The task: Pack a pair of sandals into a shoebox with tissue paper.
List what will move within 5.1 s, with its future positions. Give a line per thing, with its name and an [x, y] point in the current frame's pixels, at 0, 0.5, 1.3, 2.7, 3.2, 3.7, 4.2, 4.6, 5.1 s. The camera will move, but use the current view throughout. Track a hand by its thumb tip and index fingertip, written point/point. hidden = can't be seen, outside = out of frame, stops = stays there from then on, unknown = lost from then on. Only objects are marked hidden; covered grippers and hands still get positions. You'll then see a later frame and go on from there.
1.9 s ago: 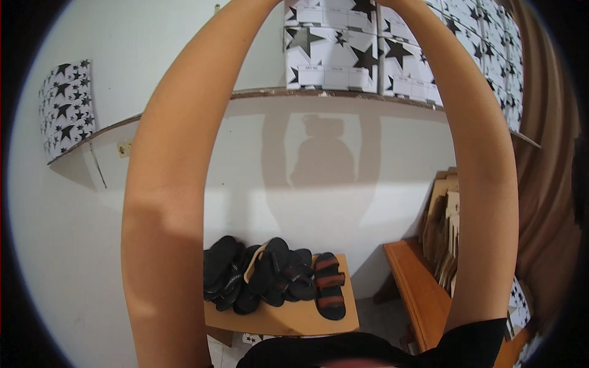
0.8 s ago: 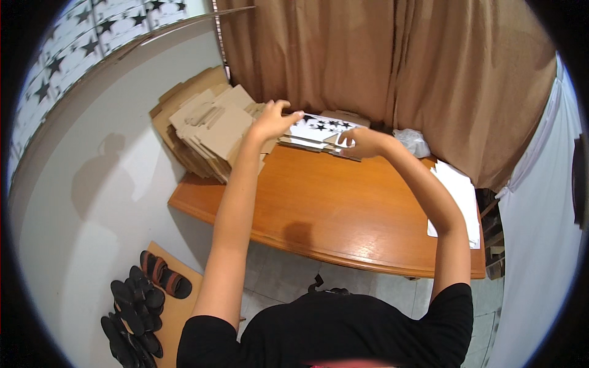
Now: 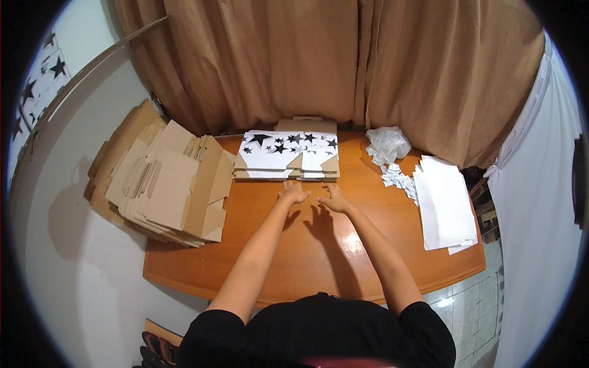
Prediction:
star-patterned shoebox: [289, 150] [285, 146] [302, 158] [322, 264] [326, 256] [328, 257] [328, 254] stops
left hand: [308, 194]/[296, 185] [280, 177]/[277, 161] [296, 153]/[289, 156] [268, 250]/[262, 247] [280, 257]/[259, 238] [295, 268]/[265, 236] [308, 275]/[289, 233] [312, 283]/[300, 239] [314, 282]/[303, 243]
right hand: [314, 200]/[320, 187] [314, 192]/[319, 179] [318, 189]/[322, 184] [338, 225]/[344, 219] [365, 247]/[378, 230] [371, 239]/[379, 218] [370, 245]/[375, 225] [400, 233]/[390, 236] [349, 247]/[366, 220]

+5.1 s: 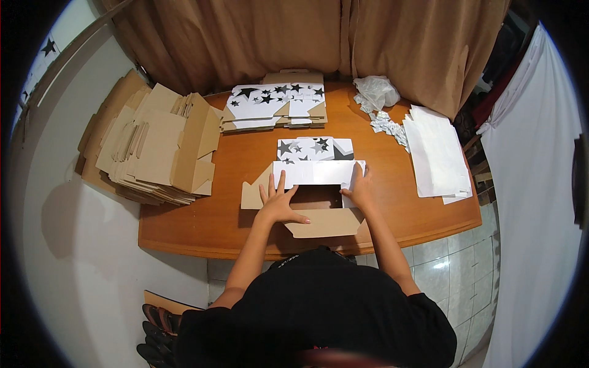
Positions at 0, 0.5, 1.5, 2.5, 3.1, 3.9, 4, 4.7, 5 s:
star-patterned shoebox: [318, 186] [315, 180] [314, 175] [317, 176] [316, 176] [302, 147] [307, 150] [330, 165] [330, 162]
left hand: [308, 227]/[295, 187] [289, 195]/[270, 171] [304, 206]/[301, 193] [291, 180]/[276, 164] [288, 177]/[271, 165] [317, 184]/[299, 165] [326, 191]/[323, 176] [289, 180]/[277, 165] [284, 169]/[283, 167]
right hand: [343, 192]/[359, 163] [338, 185]/[358, 156] [336, 179]/[353, 153] [344, 183]/[359, 159] [346, 180]/[363, 161] [340, 180]/[346, 171] [345, 178]/[347, 171] [373, 178]/[373, 173] [373, 176]/[376, 170]

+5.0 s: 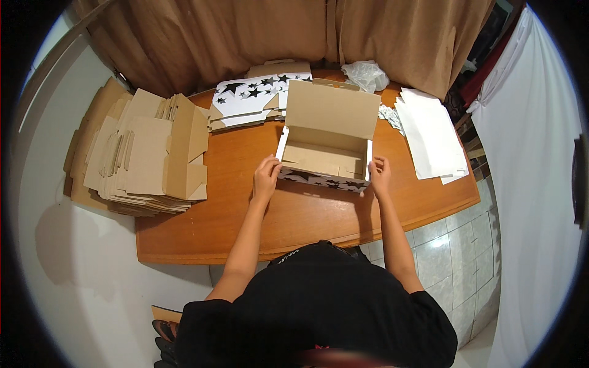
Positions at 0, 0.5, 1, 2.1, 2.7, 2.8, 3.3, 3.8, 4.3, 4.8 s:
star-patterned shoebox: [326, 153] [325, 151] [323, 149] [331, 147] [331, 150] [333, 149] [336, 141] stops
white tissue paper sheet: hidden hidden hidden [436, 134] [433, 130] [440, 134] [378, 128] [351, 123] [351, 136] [347, 126]
left hand: [280, 164]/[278, 163] [282, 159]/[276, 149] [282, 162]/[275, 152] [353, 186]/[353, 177] [352, 185]/[350, 171] [352, 187]/[350, 175] [328, 163]/[314, 153] [319, 156]/[315, 152] [333, 151]/[330, 137] [348, 159]/[343, 145]
right hand: [371, 162]/[373, 156] [360, 170]/[366, 162] [361, 164]/[372, 154] [424, 172]/[434, 179] [430, 152]/[435, 148] [427, 142]/[429, 133] [350, 162]/[340, 163] [348, 176]/[343, 170] [347, 133]/[342, 117] [345, 129]/[341, 110]

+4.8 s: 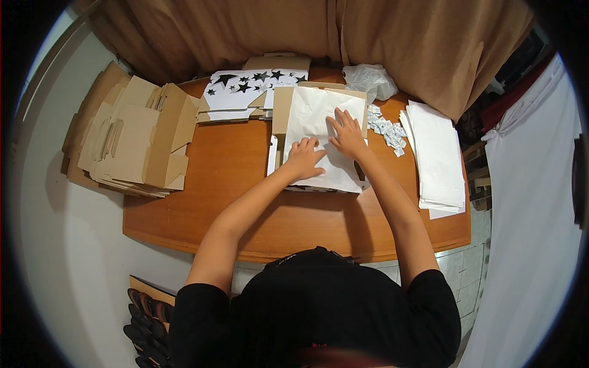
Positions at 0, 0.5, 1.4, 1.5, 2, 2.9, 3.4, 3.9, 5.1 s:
white tissue paper sheet: [324, 140] [316, 138] [316, 136] [315, 136] [271, 175] stops
left hand: [326, 173]/[325, 156] [326, 180]/[319, 173] [352, 168]/[345, 182] [346, 165]/[339, 180] [307, 193]/[307, 182] [264, 219]/[262, 208] [240, 285]/[235, 279] [207, 345]/[203, 341] outside
right hand: [330, 139]/[328, 118] [329, 140]/[325, 119] [330, 142]/[327, 121] [329, 140]/[325, 120] [345, 157]/[358, 138] [321, 198]/[335, 185] [261, 264]/[257, 263] [211, 331]/[207, 332] [183, 367]/[178, 367]

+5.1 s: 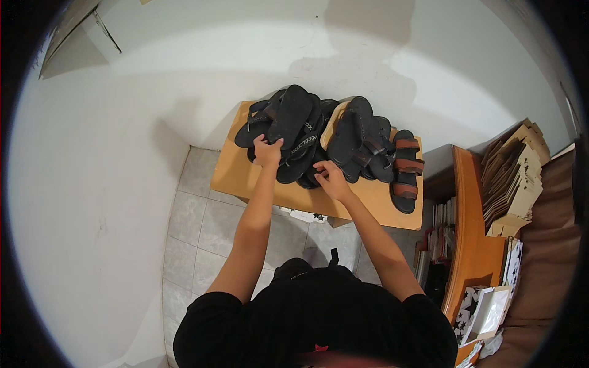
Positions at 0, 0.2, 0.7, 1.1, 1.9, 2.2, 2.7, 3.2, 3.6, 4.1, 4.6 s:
black sandal with dark brown straps: [288, 118] [306, 114] [311, 127] [311, 127] [388, 129] [404, 137] [436, 141] [428, 137] [380, 126] [360, 132] [361, 133]
black flip-flop: [350, 131] [350, 131] [350, 131] [350, 131] [350, 128] [363, 131] [391, 134] [398, 144] [349, 142] [350, 170] [350, 170]
left hand: [277, 140]/[261, 137] [302, 146]/[299, 136] [297, 162]/[297, 155] [292, 153]/[291, 150] [340, 147]/[333, 150] [348, 151]/[349, 155] [377, 156]/[378, 159] [387, 166]/[387, 168] [347, 153]/[344, 157] [346, 150]/[336, 141] [383, 179]/[382, 162]
right hand: [315, 177]/[314, 167] [324, 160]/[324, 152] [316, 154]/[323, 153] [314, 150]/[313, 153] [392, 165]/[387, 163] [406, 166]/[401, 164] [436, 171]/[431, 168] [431, 169]/[426, 165] [387, 160]/[382, 158] [371, 166]/[375, 161] [400, 176]/[408, 180]

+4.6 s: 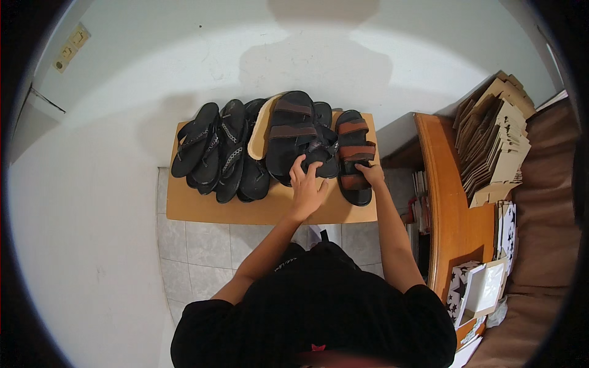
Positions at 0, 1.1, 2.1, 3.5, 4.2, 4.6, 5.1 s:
black sandal with reddish-brown straps: [355, 155] [354, 170] [451, 316] [484, 308] [481, 302] stops
black sandal with reddish-brown straps: hidden hidden [401, 298] [489, 250] [486, 271] stops
left hand: [324, 180]/[318, 163] [295, 204]/[291, 193] [407, 298]/[419, 281] [482, 250]/[484, 240] [480, 268]/[482, 262] stops
right hand: [355, 165]/[368, 167] [355, 174]/[370, 170] [466, 302]/[467, 290] [467, 327]/[466, 328] [457, 316]/[460, 320] [454, 316]/[458, 321] [457, 313]/[459, 310]

